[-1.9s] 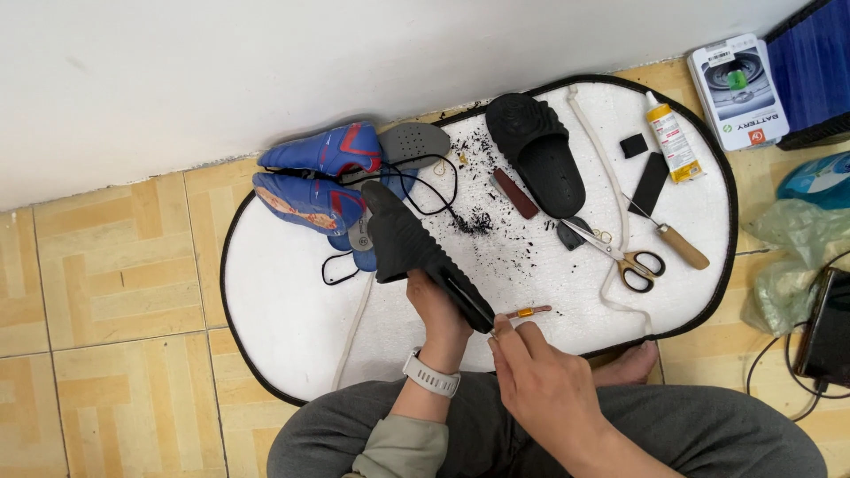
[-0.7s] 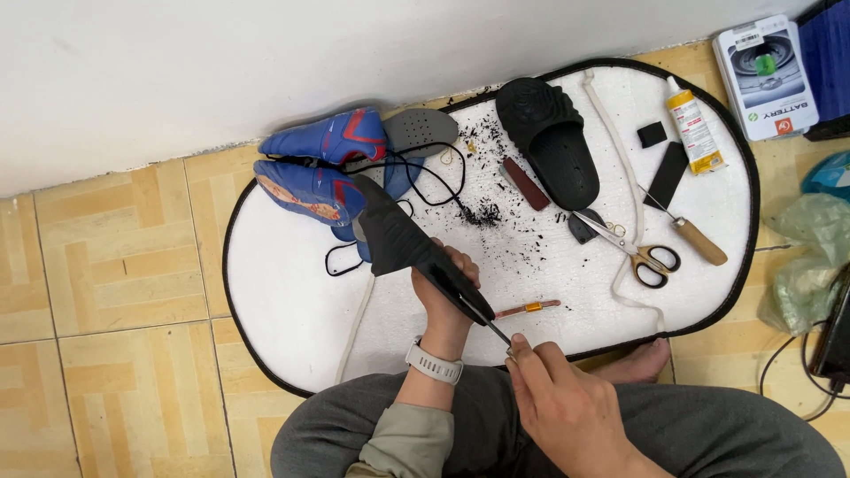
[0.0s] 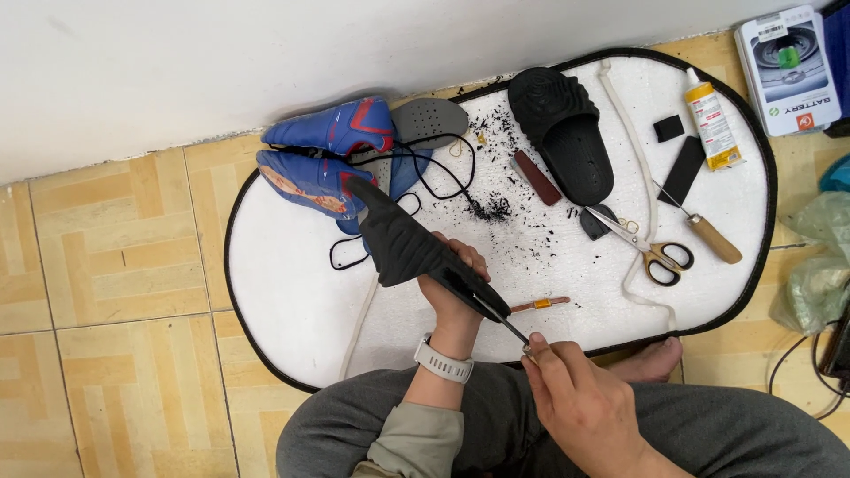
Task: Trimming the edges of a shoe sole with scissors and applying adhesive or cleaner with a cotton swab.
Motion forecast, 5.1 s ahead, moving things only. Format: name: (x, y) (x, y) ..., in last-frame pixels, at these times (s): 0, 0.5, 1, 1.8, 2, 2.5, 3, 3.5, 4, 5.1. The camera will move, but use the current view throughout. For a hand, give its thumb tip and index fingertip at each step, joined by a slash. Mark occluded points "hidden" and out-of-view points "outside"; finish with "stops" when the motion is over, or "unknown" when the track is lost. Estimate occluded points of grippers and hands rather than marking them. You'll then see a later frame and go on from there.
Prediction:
black slide sandal: (422, 254) (429, 245) (445, 244) (435, 243) (455, 246) (435, 239) (456, 244) (452, 254) (398, 391) (393, 233)
wooden-handled metal file: (527, 345) (520, 325) (523, 329) (522, 329) (524, 328) (522, 332) (526, 331) (539, 350) (581, 313) (552, 263)
left hand: (424, 246)/(445, 241) (438, 252)/(454, 249) (429, 252)/(450, 252) (435, 257)/(456, 252) (449, 255)/(476, 250) (439, 249)/(469, 248) (442, 251)/(473, 246) (420, 258)/(438, 258) (370, 408)/(378, 377) (381, 233)/(402, 237)
right hand: (534, 359)/(542, 337) (528, 332)/(535, 329) (527, 340)/(535, 323) (528, 344)/(536, 324) (531, 337)/(541, 323) (525, 346)/(531, 330) (527, 339)/(537, 325) (539, 377)/(544, 357) (588, 347)/(599, 324) (556, 277)/(550, 253)

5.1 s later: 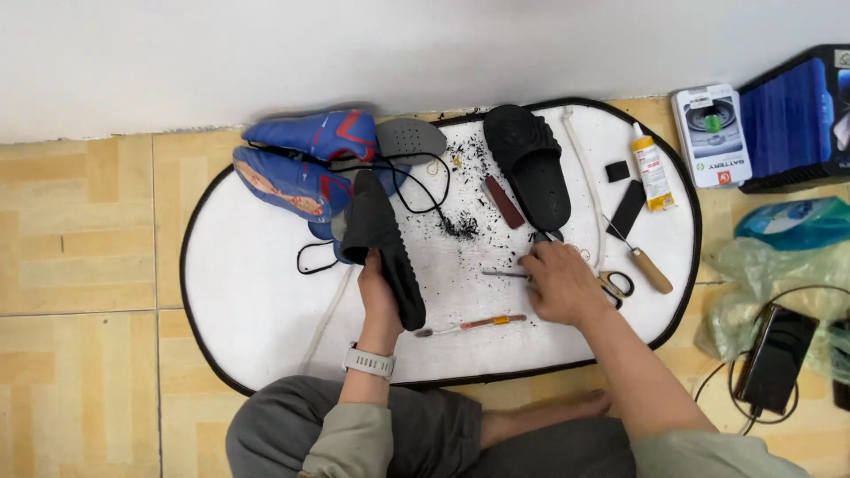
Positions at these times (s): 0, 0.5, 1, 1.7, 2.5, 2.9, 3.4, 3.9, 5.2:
black slide sandal: (382, 247) (387, 261) (395, 267) (425, 266) (435, 272) (435, 272) (434, 271) (432, 272) (440, 272)
white and orange toothbrush: (471, 324) (490, 268) (475, 322) (515, 285) (508, 284) (502, 295) (493, 301) (500, 284) (511, 296)
left hand: (372, 247)/(390, 251) (375, 258)/(397, 271) (380, 265)/(398, 268) (410, 261)/(411, 262) (421, 264)/(421, 268) (422, 264)/(422, 268) (421, 262)/(421, 265) (418, 263)/(422, 268) (422, 283)/(422, 263)
right hand: (533, 289)/(528, 267) (516, 286)/(512, 280) (505, 334)/(509, 340) (552, 277)/(549, 291) (539, 276)/(535, 282) (525, 285)/(521, 289) (511, 293)/(508, 295) (524, 276)/(521, 281) (474, 314)/(473, 309)

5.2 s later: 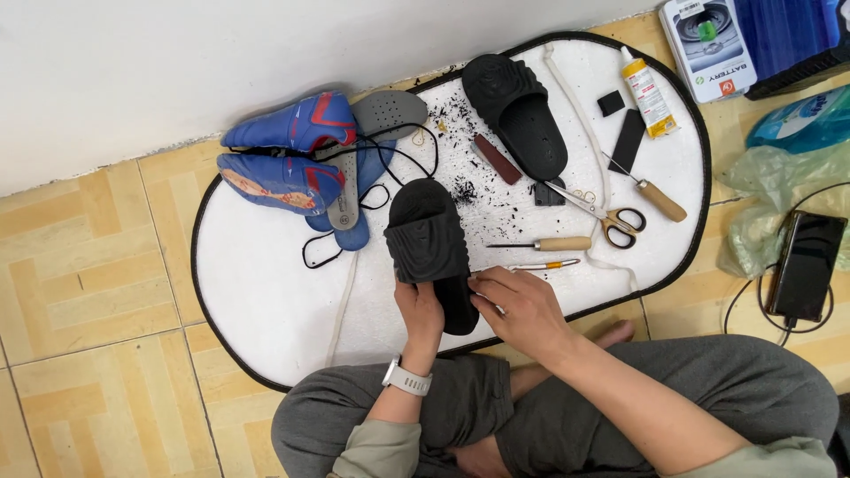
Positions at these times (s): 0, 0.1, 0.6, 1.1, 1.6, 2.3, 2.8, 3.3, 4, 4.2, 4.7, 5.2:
black slide sandal: (433, 254) (437, 257) (446, 251) (421, 257) (392, 281) (391, 266) (380, 270) (398, 269) (410, 266) (410, 263) (391, 261) (383, 253)
wooden-handled metal file: (538, 244) (538, 244) (538, 244) (538, 244) (506, 285) (434, 370) (403, 355) (443, 332) (490, 338) (493, 338) (453, 353) (428, 350)
left hand: (415, 267)/(413, 246) (419, 268)/(420, 246) (427, 257)/(429, 244) (417, 261)/(428, 270) (391, 288)/(403, 297) (381, 277)/(405, 272) (371, 278)/(396, 269) (382, 272)/(402, 264) (393, 268)/(408, 259) (391, 266)/(407, 260) (372, 267)/(395, 258) (369, 263)/(390, 251)
right hand: (471, 293)/(469, 288) (476, 290)/(478, 301) (487, 271)/(489, 268) (530, 244)/(518, 230) (535, 254)/(526, 227) (513, 324)/(513, 307) (481, 361)/(478, 339) (501, 328)/(493, 321) (514, 324)/(501, 324) (523, 313)/(508, 309) (490, 350)/(500, 333) (490, 339)/(492, 311)

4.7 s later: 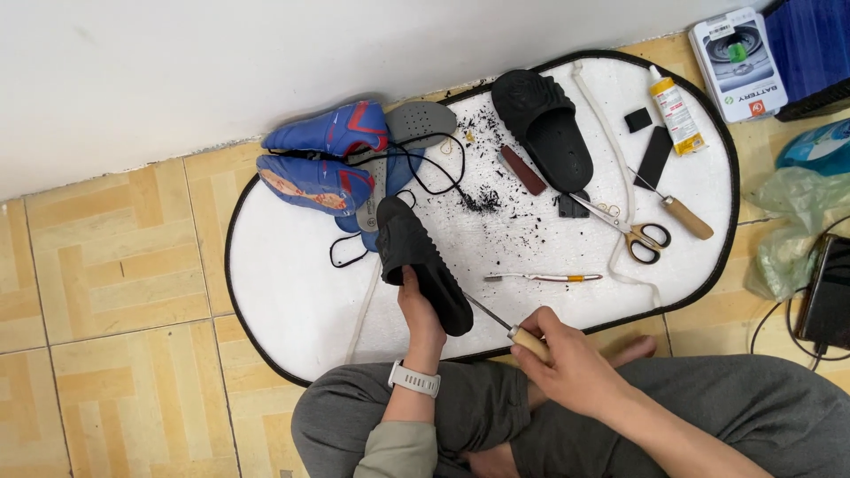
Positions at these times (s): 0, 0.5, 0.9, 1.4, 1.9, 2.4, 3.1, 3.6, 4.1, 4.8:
black slide sandal: (421, 264) (415, 256) (410, 242) (415, 247) stops
left hand: (403, 269)/(425, 262) (401, 264)/(420, 254) (401, 252)/(425, 241) (403, 258)/(425, 248) (406, 260)/(428, 250) (403, 260)/(431, 250) (399, 258)/(428, 251) (411, 265)/(435, 254) stops
right hand: (518, 354)/(527, 338) (518, 343)/(522, 315) (529, 344)/(533, 318) (525, 339)/(529, 314) (521, 341)/(525, 316) (515, 336)/(521, 312) (518, 340)/(519, 317) stops

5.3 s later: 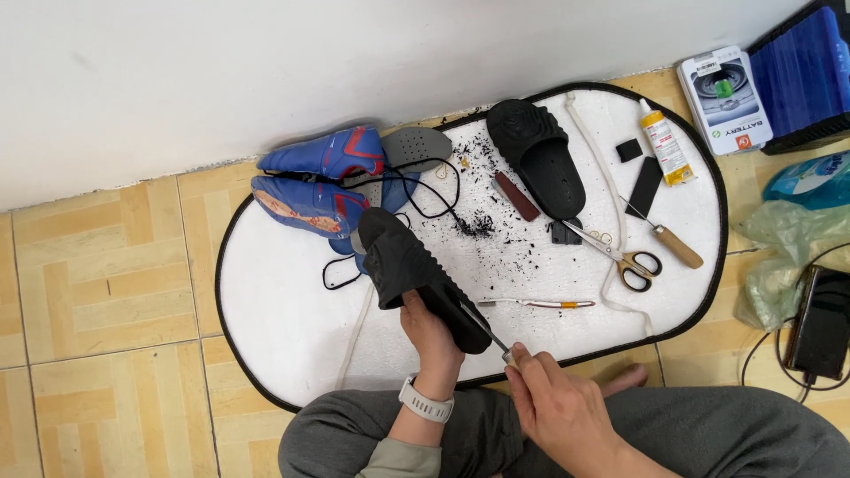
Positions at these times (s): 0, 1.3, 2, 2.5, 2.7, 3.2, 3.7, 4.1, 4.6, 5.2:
wooden-handled metal file: (509, 355) (506, 349) (505, 346) (506, 342) (503, 344) (507, 338) (499, 355) (496, 351) (496, 356) (492, 350)
left hand: (407, 289)/(429, 280) (412, 286)/(435, 279) (416, 285)/(440, 278) (418, 289)/(439, 279) (415, 288)/(433, 278) (417, 288)/(441, 282) (397, 292)/(422, 279) (407, 301)/(436, 298) (391, 296)/(418, 284) (401, 294)/(426, 286)

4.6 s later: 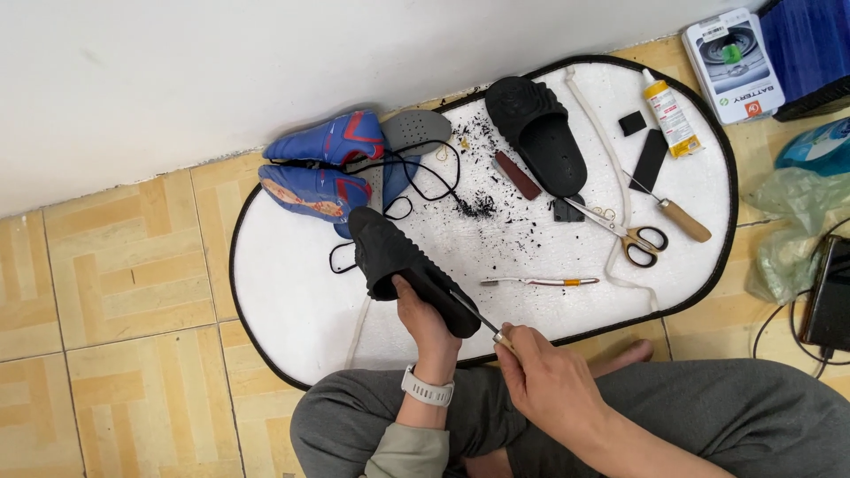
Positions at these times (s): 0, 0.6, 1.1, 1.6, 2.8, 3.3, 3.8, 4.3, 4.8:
black slide sandal: (409, 270) (417, 266) (420, 266) (430, 276) (397, 295) (388, 280) (384, 277) (376, 277) (355, 264)
wooden-handled metal file: (499, 336) (495, 330) (498, 330) (498, 327) (587, 248) stops
white and orange toothbrush: (539, 280) (539, 280) (539, 280) (539, 280) (515, 274) (486, 291) (504, 266) (500, 266) (541, 259)
left hand: (395, 279)/(421, 267) (405, 277)/(430, 269) (408, 276)/(432, 264) (415, 285)/(443, 280) (389, 306)/(397, 289) (389, 283)/(388, 266) (387, 281)/(377, 263) (385, 281)/(364, 262) (379, 278)/(354, 264)
right hand: (503, 349)/(513, 332) (500, 347)/(512, 334) (503, 348)/(515, 335) (502, 342)/(513, 330) (542, 298)/(547, 291) (510, 307)/(506, 306) (533, 277)/(526, 274) (537, 273)/(523, 269) (566, 270)/(560, 265)

